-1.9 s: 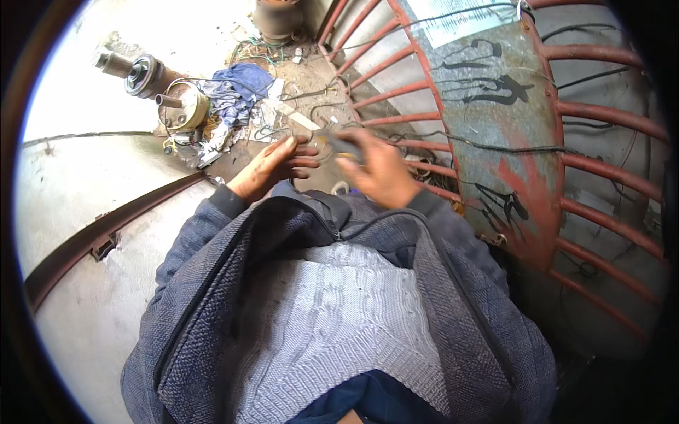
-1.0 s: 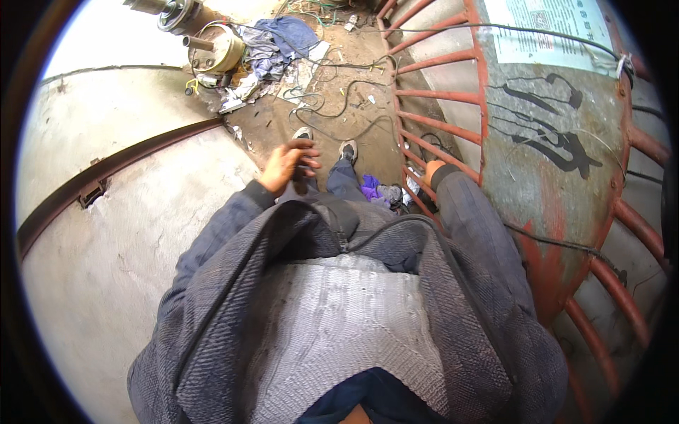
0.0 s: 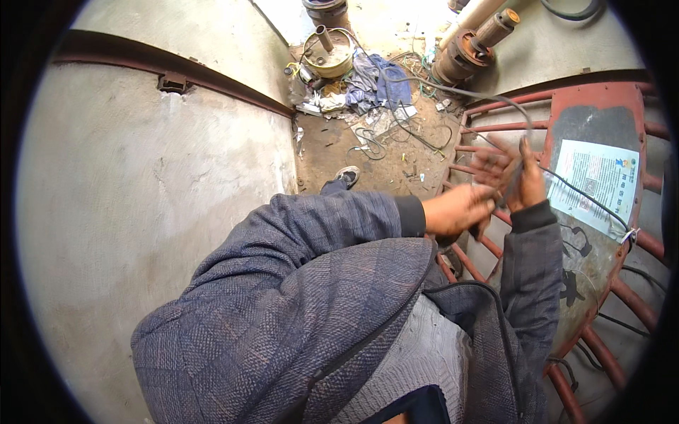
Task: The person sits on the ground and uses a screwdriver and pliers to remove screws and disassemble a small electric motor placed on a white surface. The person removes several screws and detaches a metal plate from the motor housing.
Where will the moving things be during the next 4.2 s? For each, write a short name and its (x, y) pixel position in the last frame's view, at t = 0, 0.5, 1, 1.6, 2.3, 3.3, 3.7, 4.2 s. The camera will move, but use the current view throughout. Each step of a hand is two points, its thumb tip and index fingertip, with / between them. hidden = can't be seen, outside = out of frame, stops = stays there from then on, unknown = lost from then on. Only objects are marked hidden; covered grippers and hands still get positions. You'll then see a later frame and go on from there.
black and yellow screwdriver: (413, 133) (443, 118) (446, 112) (450, 103) (433, 91) (383, 28) outside hidden
black power cable: (499, 101) (470, 167) (492, 96) (487, 220) (453, 158) (458, 19) (421, 1) outside
left hand: (489, 207)/(498, 204) (442, 89)/(448, 82) (495, 135)/(506, 132) (449, 72)/(453, 70) (430, 61)/(438, 62) (387, 3)/outside outside unknown
right hand: (527, 144)/(491, 140) (475, 239)/(481, 230) (539, 209)/(509, 201) (485, 273)/(482, 264) (474, 272)/(475, 258) (433, 23)/(420, 21) (507, 127)/(502, 128) (488, 170)/(489, 178)

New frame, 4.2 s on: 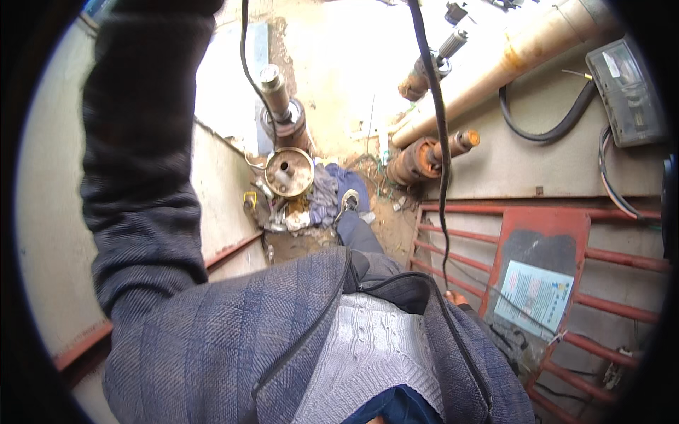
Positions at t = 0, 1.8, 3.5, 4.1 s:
black power cable: (439, 117) (502, 6) (409, 8) (409, 8)
right hand: (446, 292)/(447, 294) outside (469, 4)/(470, 7) outside

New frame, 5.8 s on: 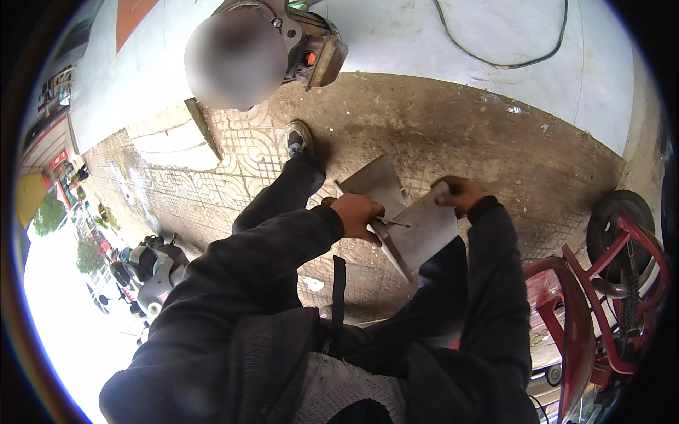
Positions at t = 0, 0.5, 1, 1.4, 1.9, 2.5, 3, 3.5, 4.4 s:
black and yellow screwdriver: (393, 223) (383, 180) (430, 102) (411, 138) (395, 113) (392, 109) (400, 96) (391, 98) (378, 105)
small wooden stool: (401, 217) (368, 216) (395, 215) hidden hidden hidden hidden hidden hidden
left hand: (378, 243)/(381, 216) (379, 202)/(372, 189) (428, 116)/(422, 124) (402, 83)/(417, 89) (342, 75)/(342, 67) (338, 74)/(336, 68) (341, 70)/(338, 64) (318, 65)/(311, 59) (307, 76)/(299, 69)
right hand: (437, 203)/(432, 184) (396, 213)/(411, 210) (409, 170)/(416, 179) (415, 124)/(401, 128) (408, 133)/(413, 117) (405, 124)/(408, 115) (413, 109)/(420, 102) (407, 112)/(411, 99) (389, 113)/(387, 94)

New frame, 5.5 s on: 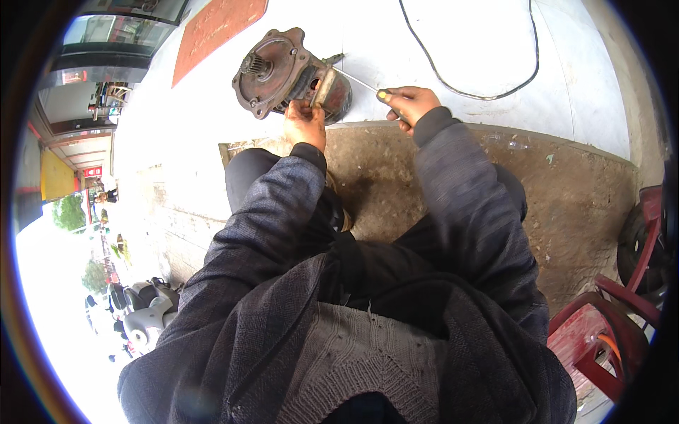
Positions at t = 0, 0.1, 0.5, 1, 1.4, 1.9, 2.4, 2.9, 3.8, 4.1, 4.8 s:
black and yellow screwdriver: (382, 95) (389, 93) (392, 77) (395, 71) (397, 78) (398, 72) (398, 73) (399, 81) (403, 82) stops
left hand: (317, 107)/(309, 108) (318, 107)/(309, 107) (321, 104)/(312, 103) (333, 61)/(335, 43) (329, 59)/(334, 55) (334, 54)/(332, 55) (334, 55)/(333, 56) (333, 59)/(337, 52) (339, 58)/(339, 56) (340, 65)/(339, 64) (340, 69)/(339, 65)
right hand: (388, 97)/(386, 94) (393, 91)/(390, 92) (408, 74)/(409, 74) (415, 70)/(418, 72) (414, 76)/(413, 77) (421, 68)/(417, 71) (419, 73)/(418, 74) (416, 76)/(421, 75) (425, 75)/(420, 83) (431, 75)/(425, 85) (424, 86)/(425, 92)

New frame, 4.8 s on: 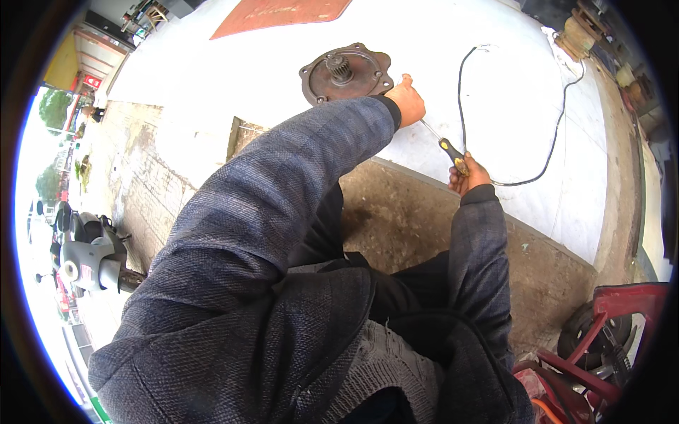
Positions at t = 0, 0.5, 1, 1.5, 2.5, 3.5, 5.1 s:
left hand: (403, 110)/(402, 106) (399, 112)/(402, 107) (402, 110)/(403, 107) (404, 109)/(405, 106) (409, 115)/(407, 106) (386, 103)/(387, 76) (397, 114)/(399, 108)
right hand: (460, 156)/(456, 160) (455, 154)/(463, 146) (463, 153)/(464, 146) (469, 151)/(460, 154) (479, 153)/(468, 151) (479, 156)/(463, 169) (469, 155)/(461, 156)

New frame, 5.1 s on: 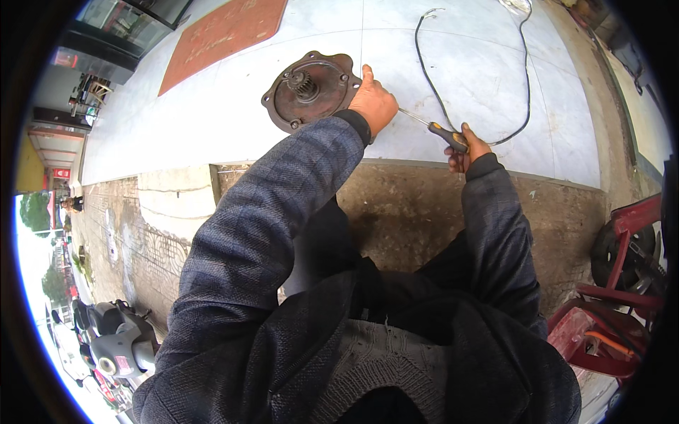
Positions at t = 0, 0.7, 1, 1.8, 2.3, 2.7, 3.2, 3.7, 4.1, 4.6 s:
black and yellow screwdriver: (437, 129) (438, 126) (439, 125) (438, 125) (460, 119) (486, 134) (518, 153) (467, 126) (476, 136) (454, 125)
left hand: (373, 111)/(373, 105) (376, 106)/(375, 102) (375, 104)/(376, 101) (373, 99)/(375, 99) (396, 95)/(401, 91) (414, 172)/(414, 171) (418, 166)/(421, 162) (415, 153)/(416, 153) (425, 141)/(426, 144) (401, 158)/(400, 160)
right hand: (457, 129)/(448, 132) (463, 124)/(454, 124) (465, 124)/(456, 125) (458, 128)/(455, 125) (478, 121)/(474, 126) (509, 134)/(507, 138) (543, 143)/(541, 142) (482, 118)/(486, 121) (487, 127)/(491, 131) (469, 126)/(463, 128)

